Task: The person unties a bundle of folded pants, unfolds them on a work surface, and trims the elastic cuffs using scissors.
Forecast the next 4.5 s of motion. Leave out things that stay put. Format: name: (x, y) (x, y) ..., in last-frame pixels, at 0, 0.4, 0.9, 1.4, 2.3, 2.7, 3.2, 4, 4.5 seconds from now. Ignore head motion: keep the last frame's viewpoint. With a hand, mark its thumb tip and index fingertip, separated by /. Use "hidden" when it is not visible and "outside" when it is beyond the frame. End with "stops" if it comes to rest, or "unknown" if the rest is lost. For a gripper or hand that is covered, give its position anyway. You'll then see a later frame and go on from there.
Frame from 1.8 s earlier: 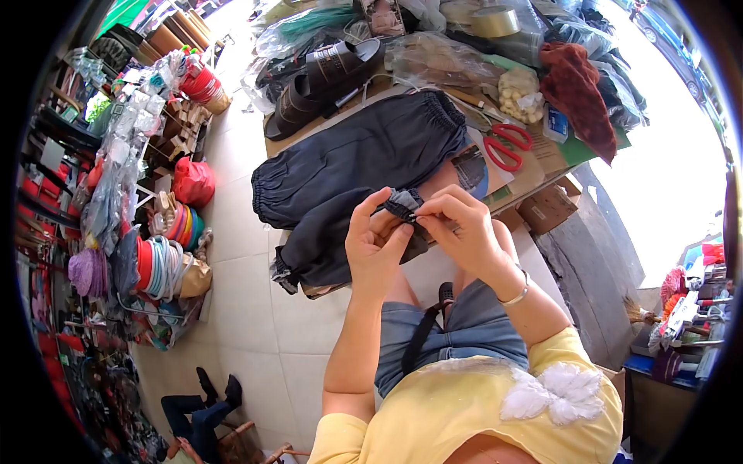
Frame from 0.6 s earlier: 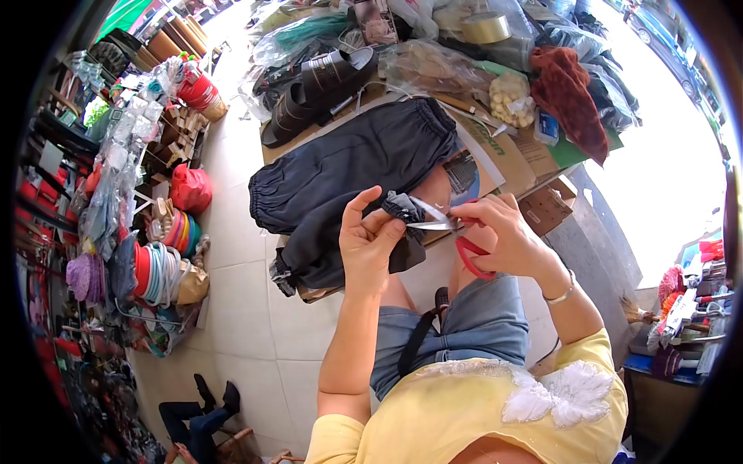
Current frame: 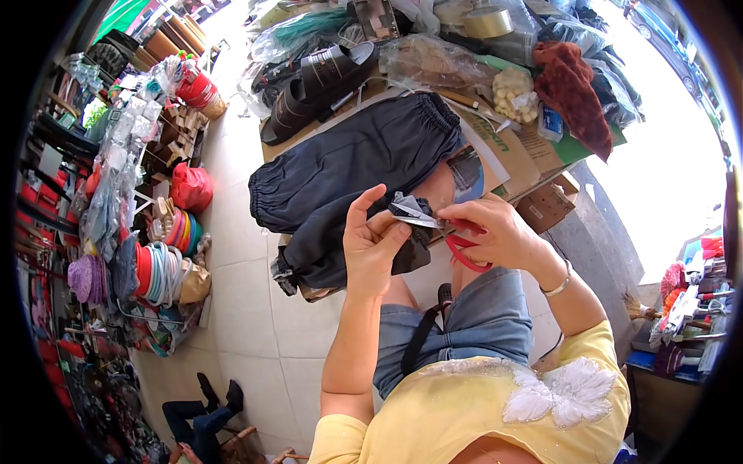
red-handled scissors: (448, 229) (450, 233) (451, 237) (453, 237) (534, 253) (456, 235) (446, 234) (468, 230) (436, 219)
left hand: (408, 227)/(382, 187) (409, 230)/(382, 189) (404, 227)/(377, 187) (401, 225)/(374, 187) (402, 227)/(377, 187) (404, 228)/(379, 189) (403, 228)/(379, 190) (355, 235)/(349, 218) (378, 264)/(363, 242)
right hand: (462, 249)/(447, 214) (466, 252)/(450, 219) (465, 253)/(452, 221) (465, 254)/(453, 225) (523, 281)/(530, 239) (471, 244)/(461, 223) (459, 253)/(452, 221) (460, 256)/(459, 222) (423, 249)/(425, 206)

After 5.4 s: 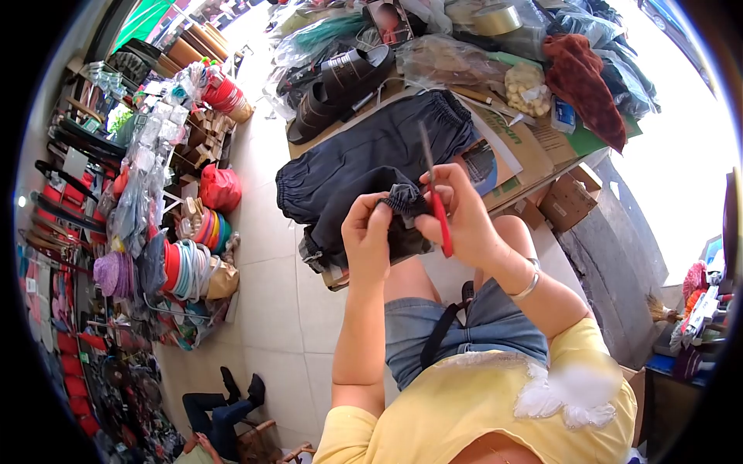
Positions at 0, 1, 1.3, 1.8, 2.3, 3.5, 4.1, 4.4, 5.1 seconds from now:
red-handled scissors: (434, 194) (456, 178) (463, 179) (471, 181) (465, 188) (476, 178) (490, 151) (566, 156) (483, 189)
dark garment with elastic cuffs: (342, 212) (350, 205) (352, 208) (355, 201) (361, 194) (373, 194) (370, 199) (371, 200) (389, 200)
left hand: (385, 205)/(386, 196) (354, 199)/(377, 188) (392, 223)/(390, 191) (413, 219)/(395, 205) (368, 211)/(385, 195) (429, 206)/(431, 201) (429, 213)/(431, 208) (425, 211)/(430, 207) (450, 209)/(449, 207)
right hand: (417, 226)/(423, 182) (446, 198)/(437, 171) (446, 202)/(443, 171) (447, 201)/(455, 170) (454, 203)/(449, 176) (466, 206)/(459, 167) (465, 179)/(465, 140) (545, 184)/(548, 145) (469, 209)/(474, 175)

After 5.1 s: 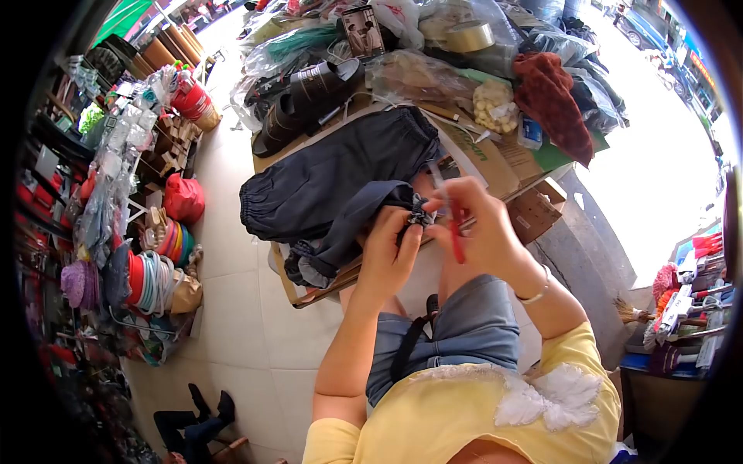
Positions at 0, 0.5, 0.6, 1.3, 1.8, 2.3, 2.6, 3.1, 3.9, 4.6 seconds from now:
red-handled scissors: (449, 206) (515, 182) (534, 191) (445, 197) (451, 194) (455, 192) (473, 204) (462, 218) (463, 220) (455, 227)
dark garment with elastic cuffs: (354, 218) (348, 216) (347, 216) (339, 199) (336, 203) (340, 203) (343, 201) (355, 208) stops
left hand: (415, 227)/(415, 225) (407, 224)/(408, 222) (405, 224)/(406, 223) (380, 224)/(379, 201) (386, 238)/(376, 213) (346, 220)/(368, 203) (378, 218)/(385, 203) (416, 217)/(415, 202) (414, 220)/(416, 204) (408, 222)/(411, 209)
right hand: (435, 226)/(440, 193) (485, 197)/(499, 169) (507, 213)/(518, 185) (416, 217)/(430, 186) (425, 218)/(431, 192) (441, 206)/(438, 185) (443, 221)/(455, 188) (461, 240)/(458, 202) (467, 233)/(454, 207) (466, 244)/(452, 214)

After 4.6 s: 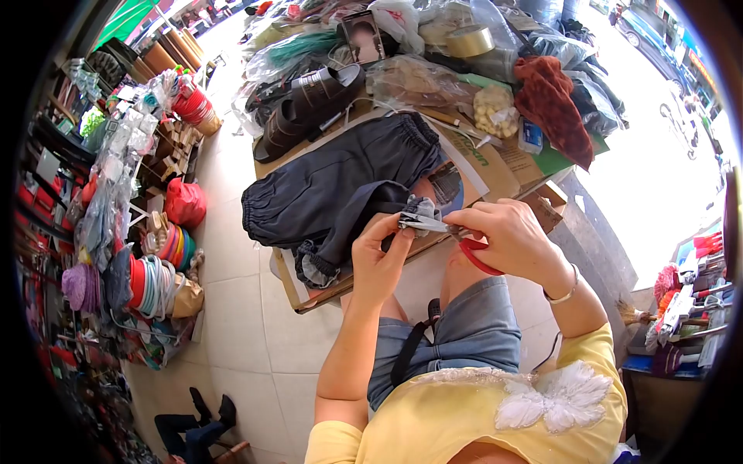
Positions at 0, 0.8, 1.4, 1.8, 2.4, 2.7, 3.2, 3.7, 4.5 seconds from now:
red-handled scissors: (456, 233) (476, 236) (531, 251) (430, 214) (427, 215) (430, 242) (437, 231) (431, 226) (420, 249)
dark garment with elastic cuffs: (353, 216) (351, 215) (333, 211) (339, 205) (332, 225) (331, 223) (333, 225) (332, 224) (330, 218)
left hand: (410, 228)/(412, 216) (403, 229)/(408, 217) (346, 222)/(359, 206) (345, 243)/(354, 222) (394, 277)/(369, 264) (363, 263)/(350, 269) (388, 271)/(373, 219) (389, 258)/(380, 229) (377, 248)/(371, 230)
right hand: (468, 249)/(454, 221) (469, 257)/(467, 227) (518, 275)/(529, 242) (404, 242)/(408, 201) (405, 253)/(407, 208) (411, 248)/(422, 216) (411, 248)/(424, 210) (418, 234)/(428, 202) (404, 252)/(416, 222)

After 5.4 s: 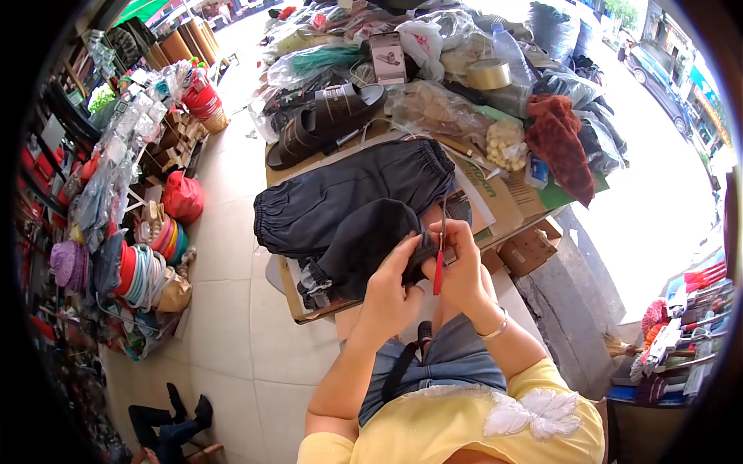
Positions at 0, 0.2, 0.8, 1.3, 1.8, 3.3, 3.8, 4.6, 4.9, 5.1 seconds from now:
red-handled scissors: (441, 251) (489, 213) (501, 185) (490, 187) (480, 188) stops
dark garment with elastic cuffs: (366, 239) (394, 239) (343, 269) (325, 280) (323, 286) (347, 298) (262, 310) (277, 305) (284, 289) (283, 288)
left hand: (409, 284)/(415, 245) (373, 278)/(374, 244) (292, 294)/(265, 278) (271, 292)/(255, 287) (230, 308)/(230, 300) (279, 283)/(270, 273) (211, 301)/(198, 298) (233, 307)/(226, 308) (238, 293)/(232, 295) (238, 290)/(233, 293)
right hand: (425, 259)/(434, 229) (467, 218)/(478, 201) (490, 197)/(509, 176) (391, 246)/(397, 218) (381, 262)/(373, 248) (385, 387)/(365, 379) (395, 371)/(375, 354) (419, 72)/(412, 70) (410, 76)/(397, 73) (411, 64)/(404, 52)

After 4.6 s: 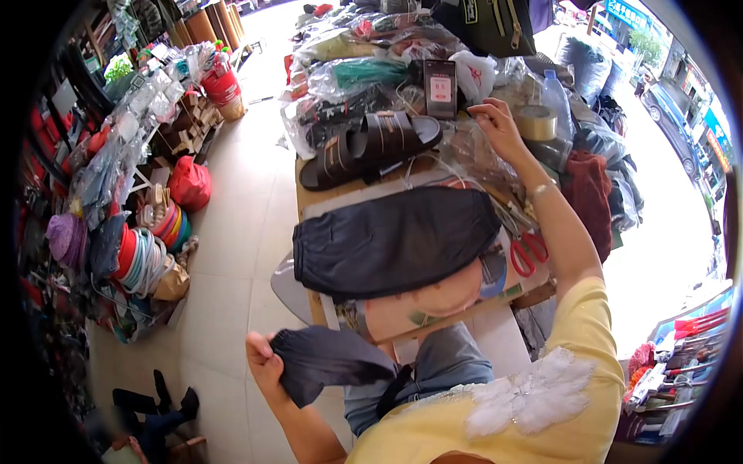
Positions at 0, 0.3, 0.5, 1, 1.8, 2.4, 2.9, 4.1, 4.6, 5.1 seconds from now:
red-handled scissors: (520, 241) (520, 241) (520, 241) (520, 241) (520, 241) (520, 241) (520, 241) (520, 241) (522, 253) (549, 283)
dark garment with elastic cuffs: (331, 360) (339, 348) (337, 346) (340, 349) (340, 348) (348, 330) (385, 321) (519, 179) stops
stacked pair of dark brown sandals: (369, 148) (369, 148) (369, 148) (367, 147) (352, 145) stops
left hand: (278, 356)/(265, 351) (283, 341)/(272, 338) (281, 336)/(272, 335) (286, 346)/(276, 342) (292, 342)/(282, 337) (302, 315)/(286, 311) (273, 331)/(250, 302) (285, 263)/(272, 246) (322, 280)/(314, 265) (335, 277)/(319, 262)
right hand: (479, 117)/(471, 112) (461, 112)/(449, 106) (467, 102)/(461, 87) (422, 129)/(424, 116) (405, 126)/(408, 115) (393, 350)/(364, 279) (478, 311)/(469, 295) (576, 228)/(592, 214) (524, 261)/(529, 241) (549, 296)/(549, 265)

